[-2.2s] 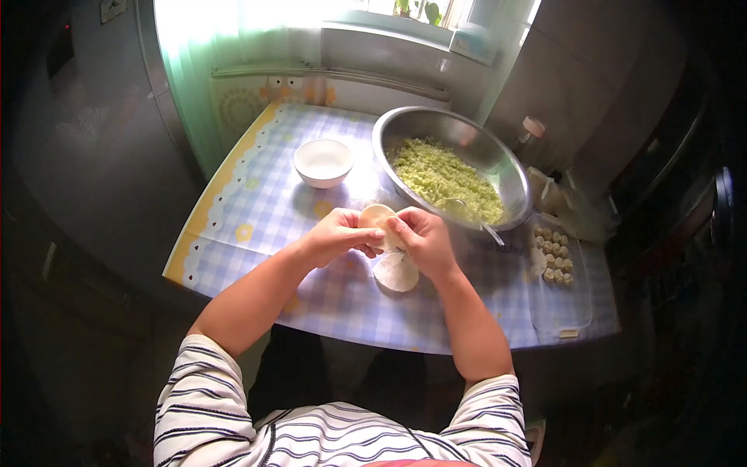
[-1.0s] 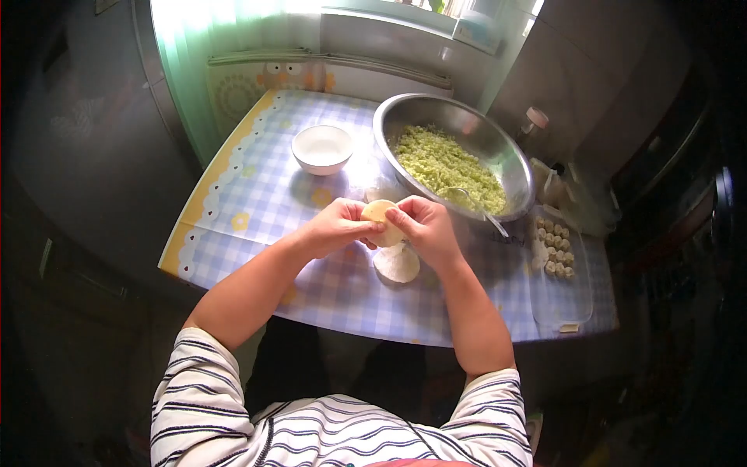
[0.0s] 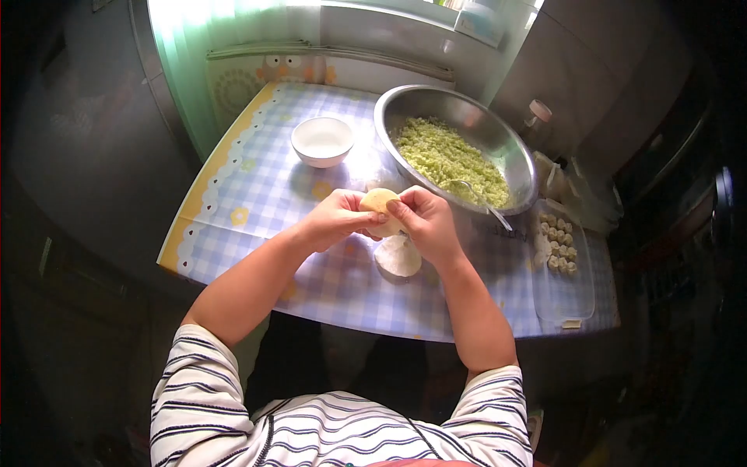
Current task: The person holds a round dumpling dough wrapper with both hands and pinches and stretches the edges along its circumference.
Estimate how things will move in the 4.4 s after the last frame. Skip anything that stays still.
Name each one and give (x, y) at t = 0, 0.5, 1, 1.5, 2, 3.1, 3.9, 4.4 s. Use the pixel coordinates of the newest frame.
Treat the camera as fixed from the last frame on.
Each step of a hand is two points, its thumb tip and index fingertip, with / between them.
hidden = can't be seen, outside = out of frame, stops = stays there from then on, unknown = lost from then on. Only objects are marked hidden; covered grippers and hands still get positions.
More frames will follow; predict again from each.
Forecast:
right hand: (391, 205)/(392, 208) (390, 207)/(392, 208) (389, 205)/(391, 208) (391, 204)/(392, 206) (391, 204)/(391, 210) (394, 202)/(390, 208) (401, 194)/(394, 208) (403, 193)/(399, 203)

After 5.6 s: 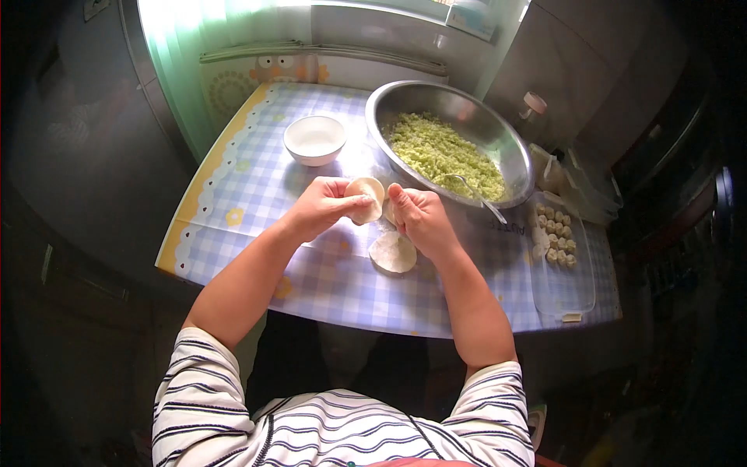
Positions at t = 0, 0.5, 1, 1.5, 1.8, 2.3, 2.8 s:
right hand: (393, 188)/(397, 220) (380, 205)/(389, 212) (391, 191)/(391, 217) (381, 199)/(377, 202) stops

